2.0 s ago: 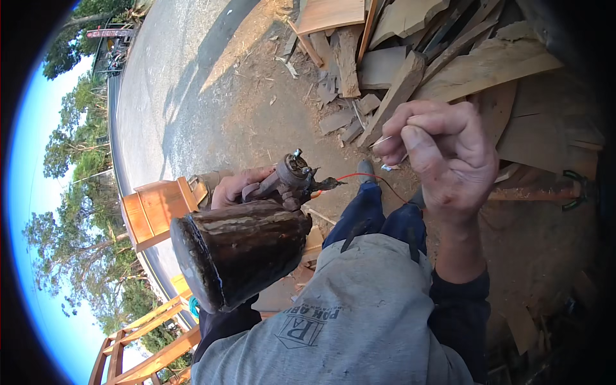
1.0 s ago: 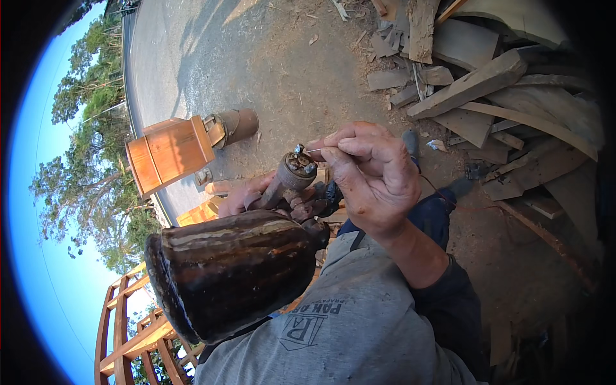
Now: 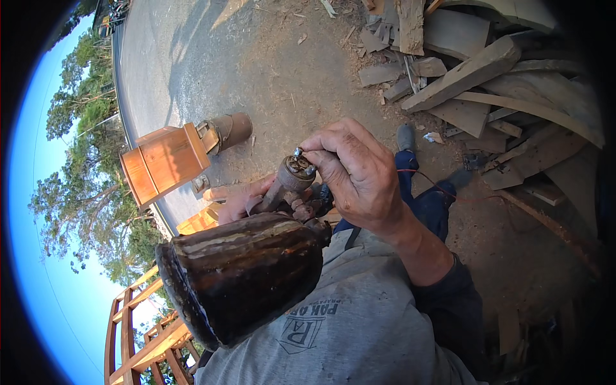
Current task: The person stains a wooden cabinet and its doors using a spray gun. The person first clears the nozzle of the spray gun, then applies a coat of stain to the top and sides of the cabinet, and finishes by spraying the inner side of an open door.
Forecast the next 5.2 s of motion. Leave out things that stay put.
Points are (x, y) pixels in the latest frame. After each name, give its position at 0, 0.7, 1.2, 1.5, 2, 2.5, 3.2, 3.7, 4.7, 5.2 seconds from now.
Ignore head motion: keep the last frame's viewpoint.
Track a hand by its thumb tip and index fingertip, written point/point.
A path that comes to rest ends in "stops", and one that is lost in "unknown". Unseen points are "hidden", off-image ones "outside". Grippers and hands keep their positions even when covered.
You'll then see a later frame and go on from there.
stained metal spray gun with cup: (265, 246) (276, 251) (275, 253) (275, 255) (286, 253) (294, 243) (277, 239) (310, 236) (392, 181) (515, 150)
thin metal cleaning pin: (304, 154) (319, 158) (321, 160) (323, 162) (325, 165) (336, 164) (335, 162) hidden hidden hidden
left hand: (283, 206)/(291, 181) (304, 217)/(300, 184) (296, 218)/(297, 182) (296, 218)/(297, 183) (298, 217)/(293, 178) (309, 210)/(304, 172) (283, 190)/(304, 171) (309, 210)/(310, 175) (367, 201)/(375, 150) (515, 157)/(529, 132)
right hand: (311, 157)/(310, 144) (328, 158)/(325, 151) (330, 166)/(325, 155) (338, 167)/(331, 157) (334, 167)/(331, 158) (354, 164)/(347, 156) (348, 152)/(334, 145) (340, 162)/(334, 159) (420, 137)/(419, 157) (475, 220)/(468, 215)

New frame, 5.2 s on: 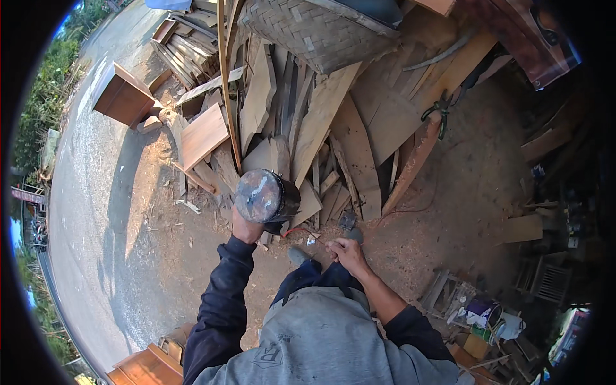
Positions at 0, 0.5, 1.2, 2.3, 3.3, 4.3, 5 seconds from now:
stained metal spray gun with cup: (267, 200) (300, 181) (287, 209) (268, 282) (217, 331) (208, 344) (208, 348)
thin metal cleaning pin: hidden hidden hidden (289, 214) (228, 266) (207, 291) (202, 293)
left hand: (269, 202)/(265, 187) (294, 187)/(295, 177) (278, 198)/(281, 182) (267, 261)/(257, 233) (220, 314)/(210, 289) (214, 334)/(199, 311) (212, 333)/(197, 314)
right hand: (330, 244)/(327, 247) (359, 240)/(355, 236) (364, 222)/(361, 216) (292, 210)/(295, 203) (235, 263)/(236, 252) (212, 291)/(212, 279) (209, 296)/(208, 283)

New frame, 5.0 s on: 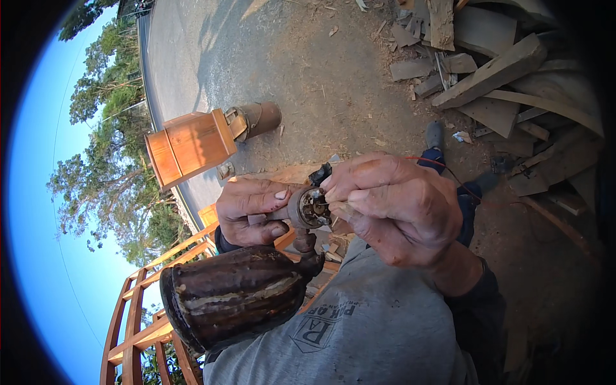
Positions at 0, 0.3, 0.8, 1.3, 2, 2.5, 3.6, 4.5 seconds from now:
stained metal spray gun with cup: (260, 273) (261, 270) (277, 261) (275, 256) (255, 252) (251, 248) (259, 195) (265, 211)
thin metal cleaning pin: (323, 203) (329, 189) (338, 180) (335, 174) (298, 176) (281, 182) (399, 95) (298, 127)
left hand: (284, 235)/(281, 198) (283, 226)/(283, 185) (296, 215)/(297, 178) (295, 209)/(290, 177) (273, 212)/(269, 180) (266, 214)/(259, 183) (270, 160)/(258, 136) (277, 174)/(272, 141)
right hand: (335, 211)/(359, 204) (337, 199)/(359, 191) (347, 183)/(367, 174) (350, 172)/(369, 163) (313, 176)/(326, 165) (295, 183)/(300, 181) (402, 94)/(414, 90) (309, 129)/(317, 116)

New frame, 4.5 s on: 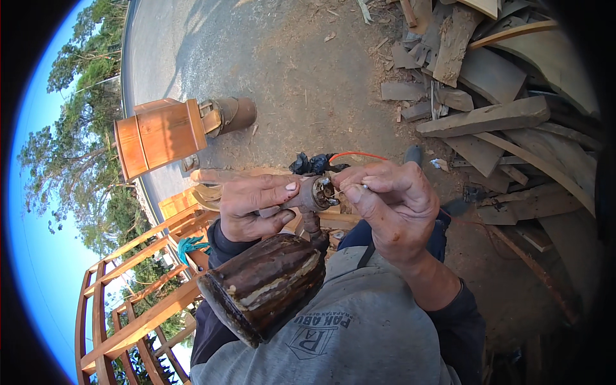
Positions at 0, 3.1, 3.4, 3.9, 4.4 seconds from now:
stained metal spray gun with cup: (281, 262) (195, 101) (177, 112) (141, 106) (118, 99)
left hand: (289, 217)/(296, 188) (212, 120)/(210, 125) (190, 123)/(190, 131) (179, 131)/(181, 134) (187, 155)/(189, 154)
right hand: (353, 194)/(370, 187) (276, 175)/(251, 142) (205, 150)/(197, 129) (164, 112)/(151, 110) (135, 107)/(131, 103)

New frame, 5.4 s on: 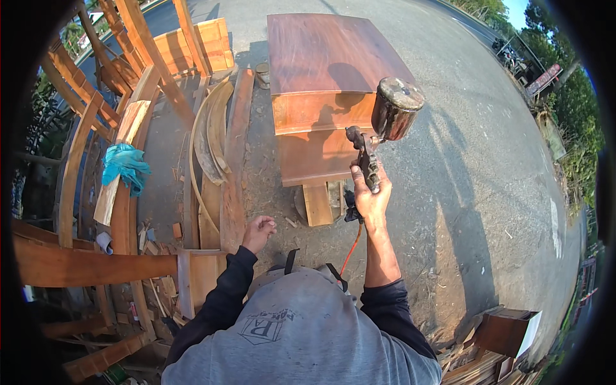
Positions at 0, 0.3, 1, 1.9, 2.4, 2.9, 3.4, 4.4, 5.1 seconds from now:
stained metal spray gun with cup: (387, 125) (324, 127) (449, 136) (374, 138) (340, 165) (345, 162) (352, 154) (330, 165) (335, 163)
left hand: (272, 221)/(273, 221) (270, 224)/(270, 222) (279, 217)/(280, 214) (273, 226)/(272, 224) (284, 202)/(286, 197) (298, 192)/(306, 171) (308, 199)/(312, 165) (330, 198)/(326, 192) (329, 196)/(326, 190)
right hand: (354, 169)/(364, 152) (310, 179)/(318, 158) (409, 160)/(422, 149) (344, 178)/(354, 161) (321, 217)/(324, 192) (333, 224)/(332, 196) (334, 221)/(333, 190) (337, 225)/(348, 221) (340, 224)/(350, 219)

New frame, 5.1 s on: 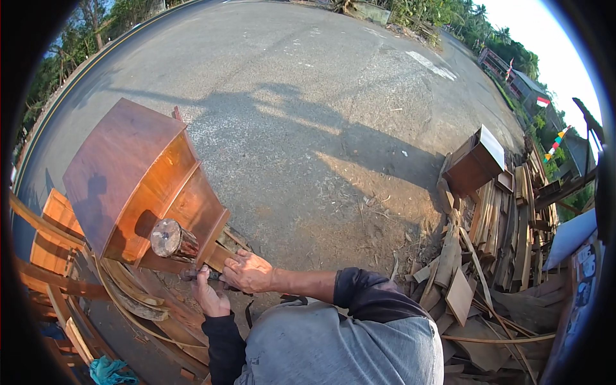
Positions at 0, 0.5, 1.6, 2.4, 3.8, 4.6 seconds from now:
stained metal spray gun with cup: (181, 248) (190, 244) (210, 244) (217, 238) (214, 231) (167, 226)
left hand: (204, 272)/(200, 268) (209, 270)/(205, 265) (227, 264)/(218, 264) (232, 260)/(223, 259) (184, 351)/(184, 349) (124, 238)/(122, 240)
right hand: (229, 284)/(230, 274) (230, 284)/(238, 274) (247, 273)/(248, 269) (245, 271)/(244, 258) (219, 277)/(208, 257) (166, 254)/(176, 241)

